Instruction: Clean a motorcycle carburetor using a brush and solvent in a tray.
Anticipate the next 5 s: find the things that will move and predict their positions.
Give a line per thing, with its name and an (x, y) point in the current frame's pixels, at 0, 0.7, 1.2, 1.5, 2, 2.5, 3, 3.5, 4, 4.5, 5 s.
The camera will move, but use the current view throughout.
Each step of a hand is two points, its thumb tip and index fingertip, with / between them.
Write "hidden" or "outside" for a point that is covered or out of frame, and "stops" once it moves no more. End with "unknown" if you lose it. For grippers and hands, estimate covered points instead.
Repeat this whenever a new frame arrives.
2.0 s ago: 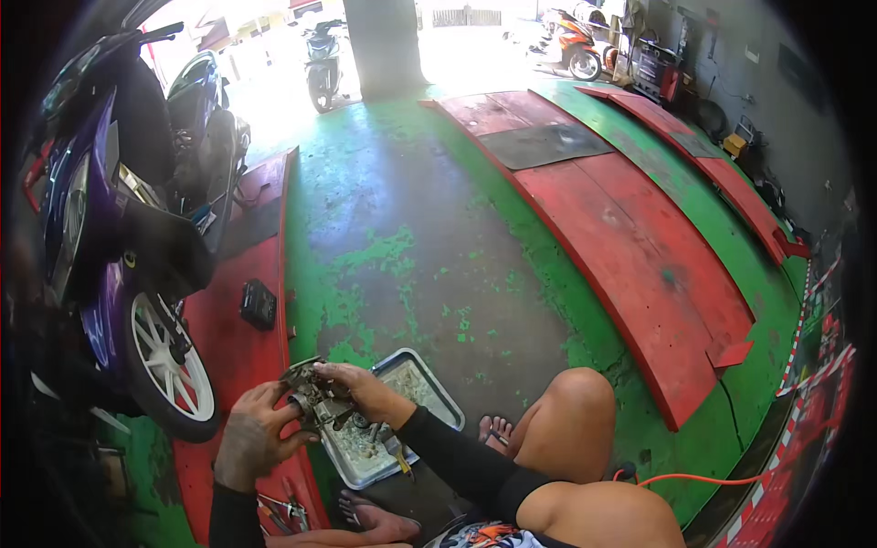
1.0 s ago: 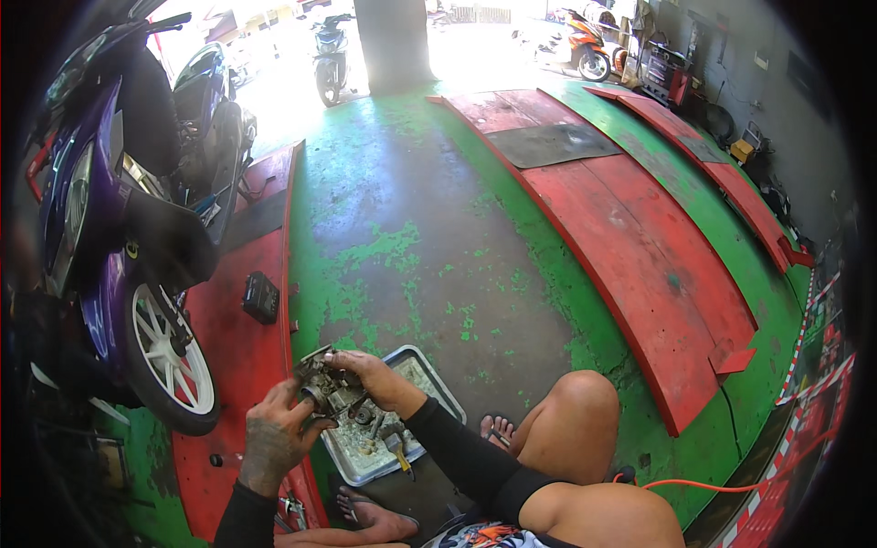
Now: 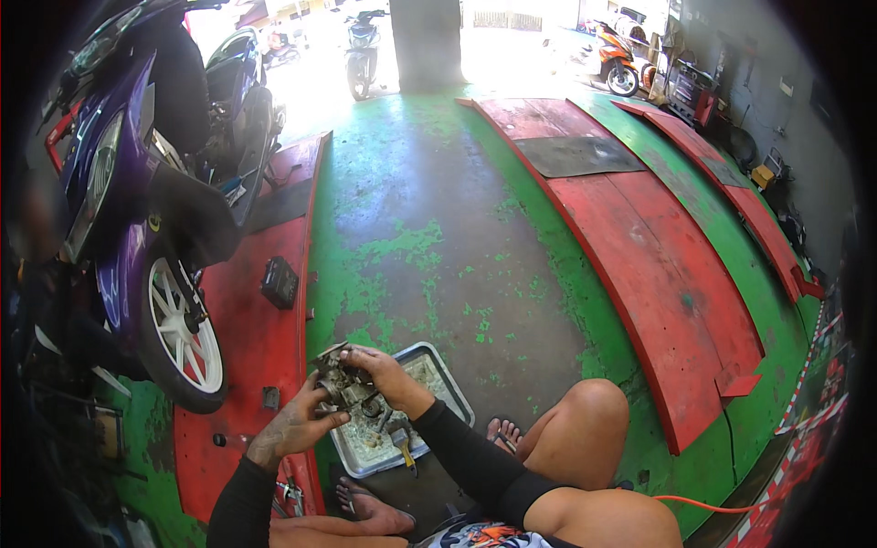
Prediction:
grey metal carburetor: (345, 379) (344, 368) (348, 367) (352, 374) (358, 392) (336, 380) (344, 377) (357, 364) (353, 376) (413, 350) (424, 371)
left hand: (345, 414)/(343, 389) (330, 378)/(330, 370) (330, 388)/(324, 365) (325, 407)/(318, 364) (345, 430)/(341, 405) (338, 410)/(328, 390) (335, 405)/(329, 387) (346, 384)/(336, 372) (331, 392)/(335, 362) (361, 400)/(360, 390) (399, 437)/(410, 428)
right hand: (347, 349)/(334, 353) (351, 351)/(338, 352) (369, 343)/(338, 348) (377, 345)/(335, 339) (363, 349)/(335, 354) (348, 349)/(326, 348) (354, 338)/(320, 362) (369, 328)/(335, 348) (363, 339)/(336, 352) (429, 330)/(405, 331) (432, 344)/(415, 356)

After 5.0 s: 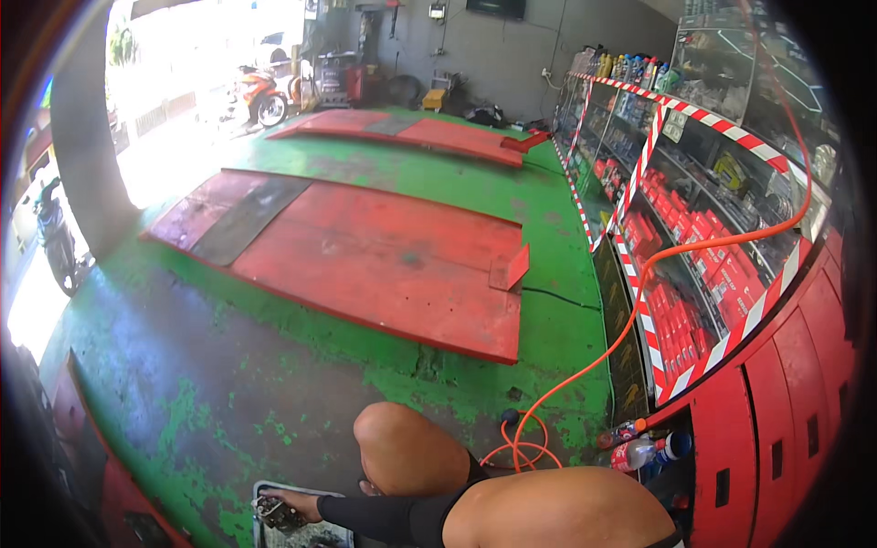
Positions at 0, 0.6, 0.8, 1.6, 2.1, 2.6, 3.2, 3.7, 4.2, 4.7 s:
grey metal carburetor: (278, 514) (277, 498) (274, 495) (292, 521) (297, 523) (284, 514) (275, 518) (217, 511) (87, 494) hidden
left hand: outside (300, 530)/(300, 524) (282, 509)/(287, 503) (255, 545)/(247, 544) outside/(258, 545) (265, 538)/(257, 534) (299, 539)/(298, 535) outside outside unknown
right hand: (259, 492)/(261, 510) (263, 478)/(262, 496) (261, 476)/(260, 499) (270, 501)/(270, 515) (268, 503)/(273, 514) (292, 517)/(274, 502) (251, 500)/(269, 510) (193, 486)/(210, 506) (49, 401)/(79, 453) unknown

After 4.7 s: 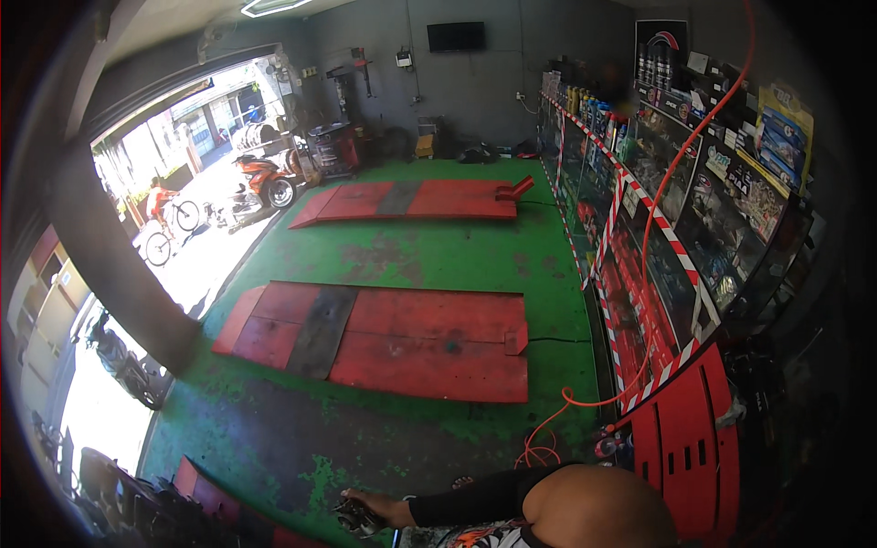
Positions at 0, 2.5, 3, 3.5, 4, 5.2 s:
grey metal carburetor: (359, 516) (364, 495) (367, 493) (368, 492) (363, 489) (353, 491)
right hand: (343, 491)/(341, 509) (352, 465)/(347, 487) (355, 463)/(351, 483) (356, 462)/(349, 480) (350, 459)/(345, 481) (337, 460)/(332, 485)

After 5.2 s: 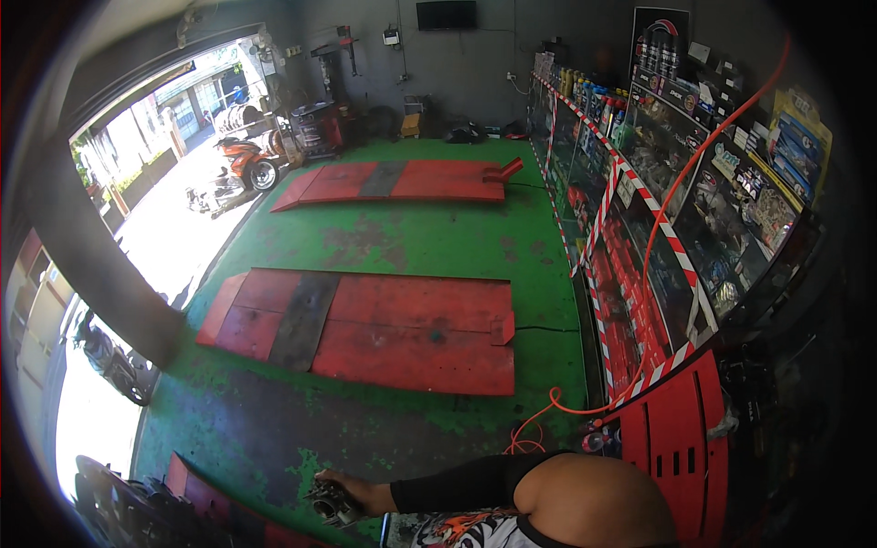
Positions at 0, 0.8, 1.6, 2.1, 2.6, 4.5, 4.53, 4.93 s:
grey metal carburetor: (334, 503) (340, 502) (343, 501) (365, 513) (388, 521) (389, 502) stops
left hand: outside outside outside outside outside outside/(383, 547) stops
right hand: (317, 472)/(314, 498) (322, 472)/(317, 495) (327, 469)/(324, 495) (347, 483)/(347, 500) (371, 505)/(370, 522) (383, 491)/(378, 504) stops

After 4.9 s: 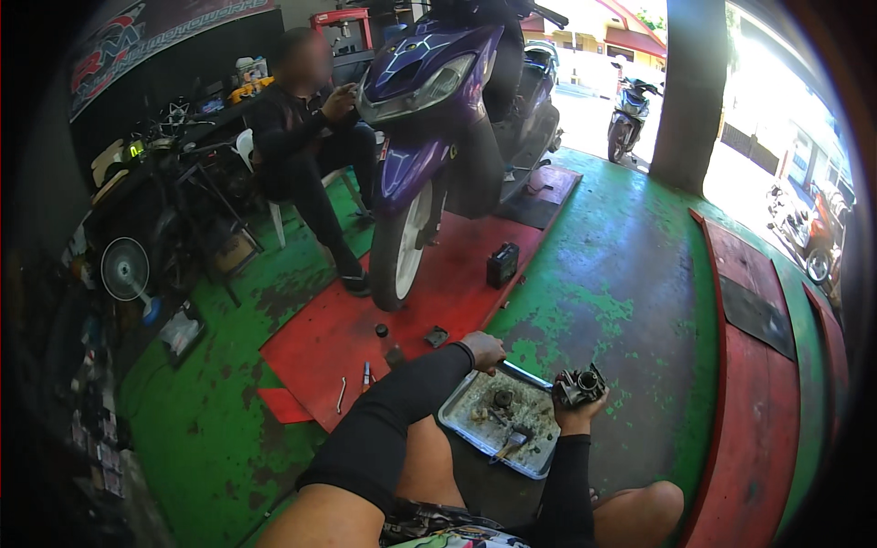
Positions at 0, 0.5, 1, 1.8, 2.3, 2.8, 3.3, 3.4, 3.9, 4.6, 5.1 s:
grey metal carburetor: (580, 386) (581, 393) (570, 402) (578, 408) (560, 422) (543, 425) (547, 420) (543, 416) (548, 417) (545, 419) (538, 414)
yellow-handled paintbrush: (511, 443) (511, 443) (511, 443) (512, 446) (516, 427) (541, 404) (551, 407) (539, 399) (541, 391) (548, 397) (535, 388)
left hand: (492, 376)/(497, 361) (480, 384)/(486, 369) (492, 390)/(500, 372) (499, 452)/(515, 459) (514, 420)/(518, 411) (537, 409)/(541, 404) (541, 408)/(549, 403) (538, 405)/(545, 399) (541, 398)/(547, 392) (540, 400)/(544, 393) (524, 395)/(528, 390)
right hand: (606, 382)/(585, 371) (607, 386)/(586, 377) (594, 391)/(577, 385) (604, 399)/(588, 395) (583, 406)/(568, 407) (567, 403)/(552, 408) (564, 401)/(554, 404) (564, 399)/(555, 401) (567, 400)/(555, 401) (563, 398)/(550, 402) (553, 394)/(547, 407)

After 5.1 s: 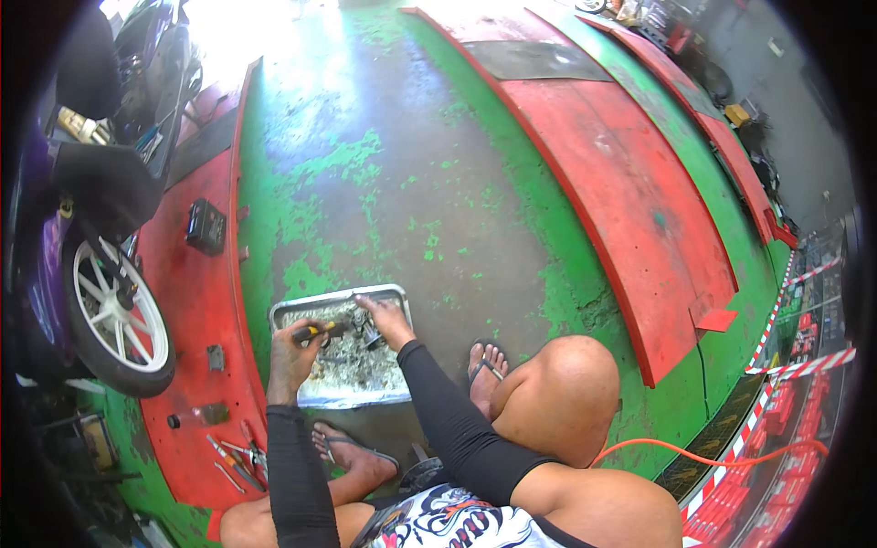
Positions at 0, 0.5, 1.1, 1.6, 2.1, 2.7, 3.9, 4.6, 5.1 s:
grey metal carburetor: (366, 326) (369, 326) (362, 317) (366, 307) (361, 297) (362, 277) (364, 235) (378, 265) (390, 257)
yellow-handled paintbrush: (323, 329) (324, 329) (366, 381) stops
left hand: (324, 339)/(322, 332) (326, 336)/(325, 328) (366, 399)/(371, 390) (325, 350)/(325, 334) (279, 240)/(281, 227) (243, 260)/(237, 253) (288, 153)/(297, 142) (233, 258)/(235, 252) (214, 292)/(216, 284)
right hand: (357, 300)/(369, 308) (360, 297)/(368, 304) (361, 284)/(362, 291) (376, 277)/(358, 288) (373, 267)/(348, 277) (379, 246)/(348, 256) (387, 181)/(338, 205) (402, 208)/(354, 229) (420, 200)/(366, 227)

